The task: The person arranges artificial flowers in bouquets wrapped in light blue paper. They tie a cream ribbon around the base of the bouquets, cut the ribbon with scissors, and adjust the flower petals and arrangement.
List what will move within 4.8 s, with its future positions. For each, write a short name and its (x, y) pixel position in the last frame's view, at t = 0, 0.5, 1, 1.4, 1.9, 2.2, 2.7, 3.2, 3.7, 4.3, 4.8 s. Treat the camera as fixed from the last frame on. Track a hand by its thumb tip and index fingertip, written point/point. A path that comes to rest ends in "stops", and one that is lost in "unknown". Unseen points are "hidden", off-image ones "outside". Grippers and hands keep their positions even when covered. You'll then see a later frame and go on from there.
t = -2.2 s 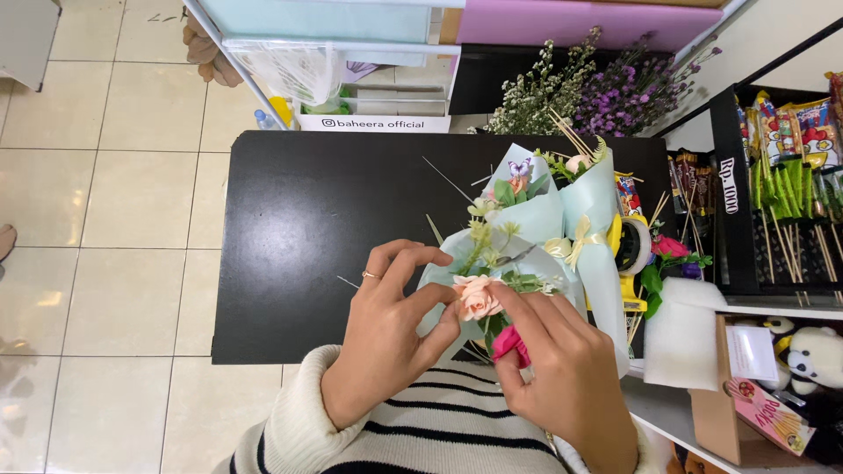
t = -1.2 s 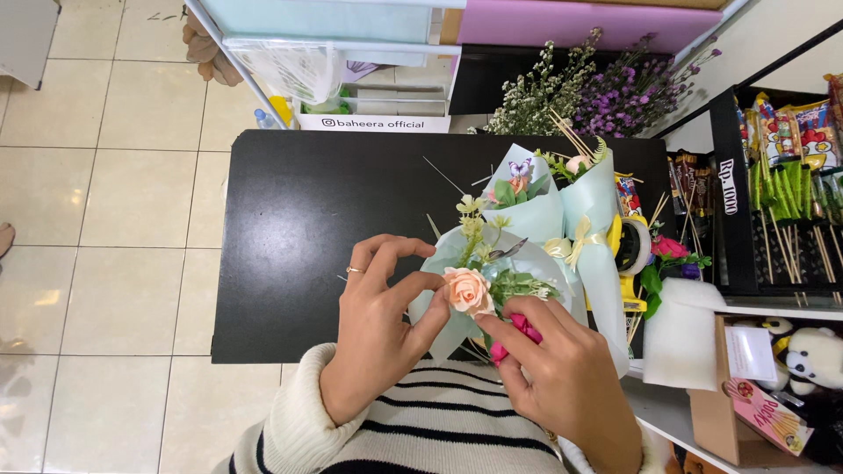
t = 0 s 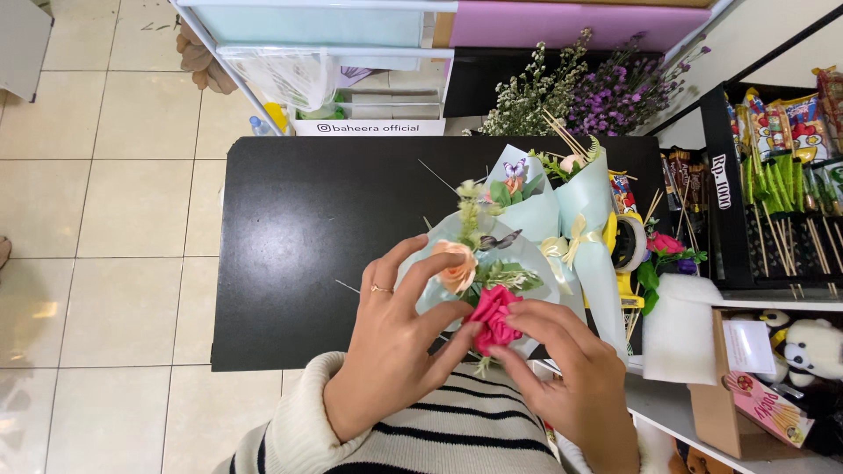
left hand: (482, 321)/(469, 313) (475, 315)/(462, 308) (476, 320)/(465, 316) (473, 312)/(461, 315) (461, 300)/(454, 306) (464, 302)/(456, 306) (466, 307)/(457, 310) (467, 317)/(458, 321) (456, 305)/(444, 312) (459, 298)/(449, 304) (451, 274)/(458, 264)
right hand: (494, 344)/(507, 318) (501, 336)/(516, 306) (494, 334)/(498, 311) (500, 333)/(496, 312) (508, 324)/(536, 346) (507, 322)/(516, 326) (510, 325)/(518, 316) (534, 273)/(538, 266) (544, 276)/(553, 263) (547, 298)/(547, 284) (507, 322)/(494, 309)

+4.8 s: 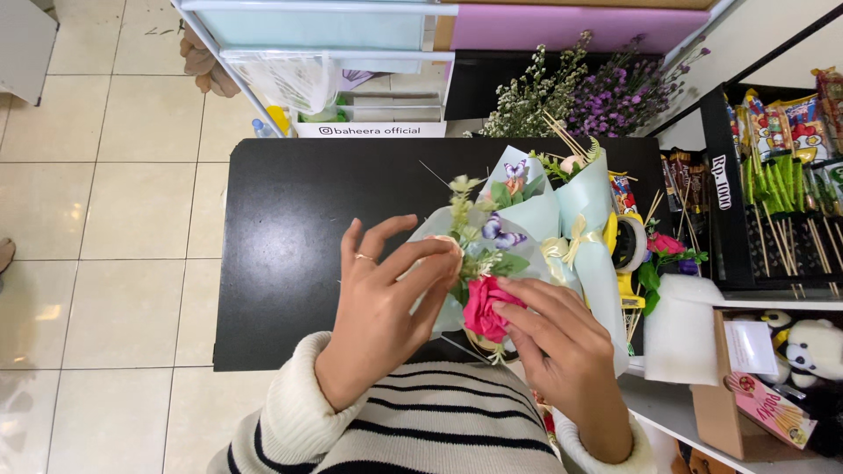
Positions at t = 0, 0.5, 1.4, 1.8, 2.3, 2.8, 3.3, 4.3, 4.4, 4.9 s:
blue-wrapped bouquet with hot pink and peach roses: (482, 270) (472, 271) (382, 260) (378, 264) (369, 261) (352, 246) stops
blue-wrapped bouquet with a large salmon rose: (529, 216) (529, 216) (529, 216) (519, 220) (507, 235) (542, 239) (476, 286) (434, 276) (435, 276) (415, 293)
left hand: (452, 270)/(458, 260) (476, 308)/(461, 294) (350, 221)/(352, 213) (364, 208)/(360, 211) (358, 198)/(353, 201) (414, 256)/(411, 211) (449, 325)/(459, 236) (451, 290)/(443, 232) (447, 293)/(444, 237) (455, 312)/(442, 288)
right hand: (507, 317)/(495, 305) (496, 314)/(491, 308) (563, 256)/(571, 242) (524, 267)/(562, 232) (510, 271)/(551, 251) (521, 304)/(550, 262) (477, 312)/(509, 264) (505, 338)/(551, 253) (508, 317)/(519, 285) (478, 324)/(462, 325)

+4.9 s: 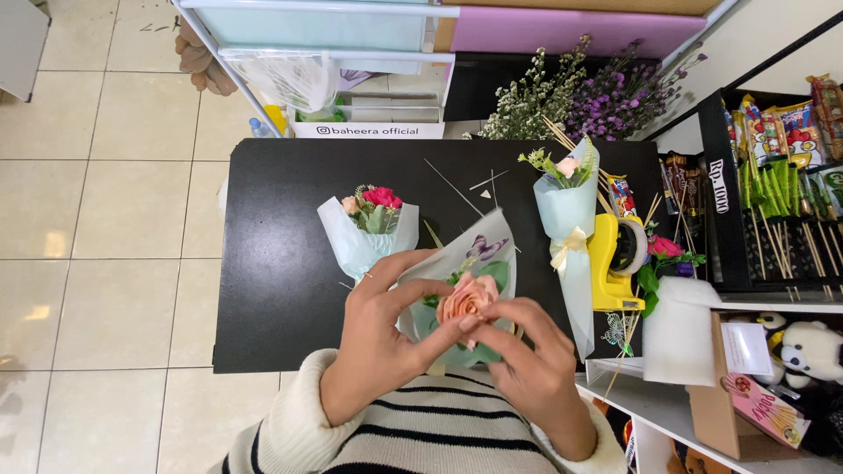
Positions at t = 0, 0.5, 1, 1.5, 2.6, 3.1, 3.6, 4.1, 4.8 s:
blue-wrapped bouquet with a large salmon rose: (464, 300) (465, 311) (470, 313) (469, 293) (459, 290) stops
left hand: (469, 315)/(455, 291) (441, 305)/(440, 311) (451, 305)/(452, 310) (449, 287)/(450, 288) (434, 288)/(433, 290) (448, 296)/(440, 295) (441, 302)/(444, 299) (437, 299)/(442, 295) (454, 314)/(445, 285)
right hand: (490, 326)/(474, 328) (498, 340)/(473, 351) (502, 329)/(479, 339) (498, 315)/(467, 324) (505, 330)/(463, 323) (486, 319)/(451, 311) (477, 321)/(465, 307) (466, 318)/(461, 312) (457, 319)/(462, 294)

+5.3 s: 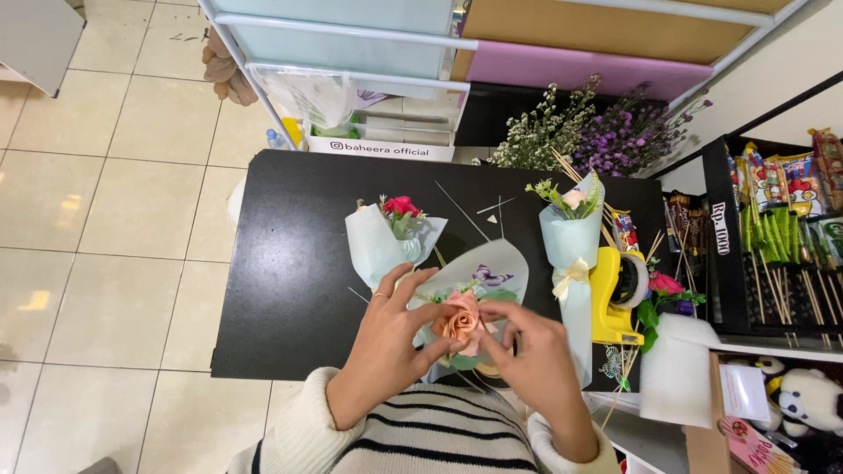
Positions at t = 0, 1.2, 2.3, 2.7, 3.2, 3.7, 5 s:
blue-wrapped bouquet with hot pink and peach roses: (390, 250) (390, 250) (390, 250) (390, 250) (382, 271) (382, 267) (367, 259)
blue-wrapped bouquet with a large salmon rose: (465, 312) (467, 324) (476, 310) (482, 306) (506, 268) (445, 255) (443, 251)
left hand: (461, 343)/(452, 314) (462, 353)/(448, 302) (465, 339)/(446, 271) (462, 319)/(430, 243) (380, 280)/(327, 270) (390, 278)/(340, 270) (387, 291)/(337, 254)
right hand: (479, 334)/(478, 311) (510, 305)/(523, 291) (489, 355)/(498, 303) (479, 349)/(487, 320) (497, 293)/(509, 268) (448, 262)/(471, 258) (553, 280)/(601, 257)

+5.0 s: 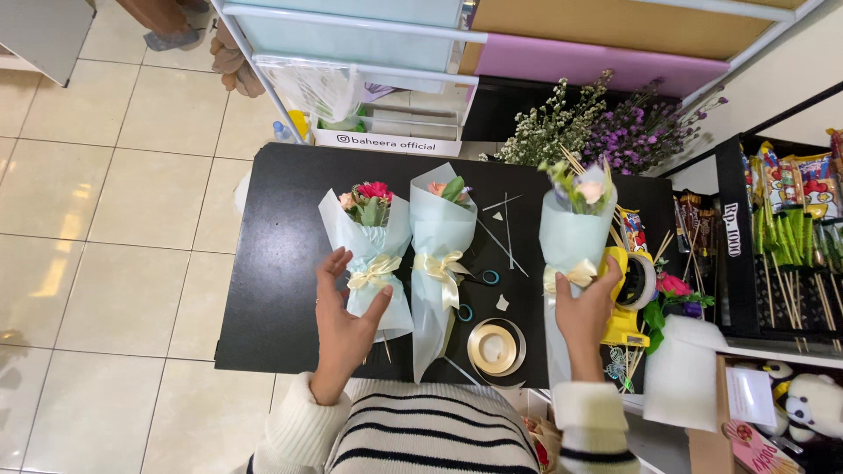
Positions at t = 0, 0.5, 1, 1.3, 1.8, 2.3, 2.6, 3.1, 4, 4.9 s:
blue-wrapped bouquet with peach rose and pale green blossoms: (574, 254) (524, 276) (523, 314) (507, 325) (499, 322) (509, 341) (504, 345) (504, 335) (508, 323) (494, 318)
left hand: (391, 290)/(341, 252) (477, 340)/(459, 277) (489, 363)/(466, 280) (487, 352)/(469, 280) (477, 338)/(463, 277) (475, 339)/(459, 279) (470, 339)/(459, 280) (449, 366)/(442, 276) (486, 368)/(487, 330) (484, 362)/(491, 326)
right hand: (559, 281)/(609, 258) (489, 339)/(508, 302) (468, 357)/(482, 323) (475, 357)/(482, 319) (516, 329)/(488, 315) (515, 353)/(520, 337) (508, 352)/(506, 352) (527, 350)/(525, 347) (521, 343)/(522, 336) (524, 369)/(523, 357)

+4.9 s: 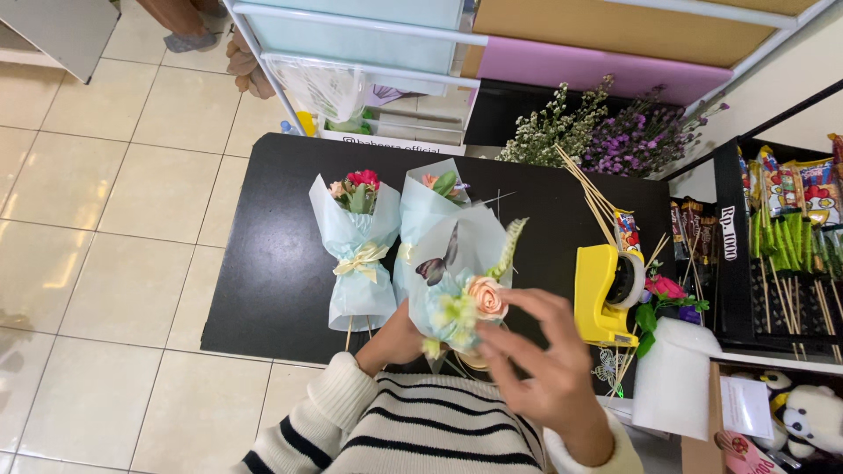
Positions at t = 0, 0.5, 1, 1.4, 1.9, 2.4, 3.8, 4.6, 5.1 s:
blue-wrapped bouquet with peach rose and pale green blossoms: (457, 286) (458, 285) (461, 283) (468, 290) (463, 294) (470, 309) (453, 307) (458, 267) (429, 255)
left hand: (456, 342)/(467, 308) (456, 353)/(466, 302) (458, 279)/(443, 253) (466, 274)/(469, 274) (460, 266)/(438, 288) (464, 282)/(461, 293) (440, 280)/(453, 264) (424, 331)/(442, 295) (425, 304)/(438, 277)
right hand: (485, 338)/(483, 325) (471, 317)/(464, 315) (500, 315)/(482, 315) (479, 324)/(470, 320) (471, 325)/(464, 314) (487, 289)/(500, 274) (478, 323)/(479, 326) (495, 284)/(505, 285) (442, 319)/(455, 277)

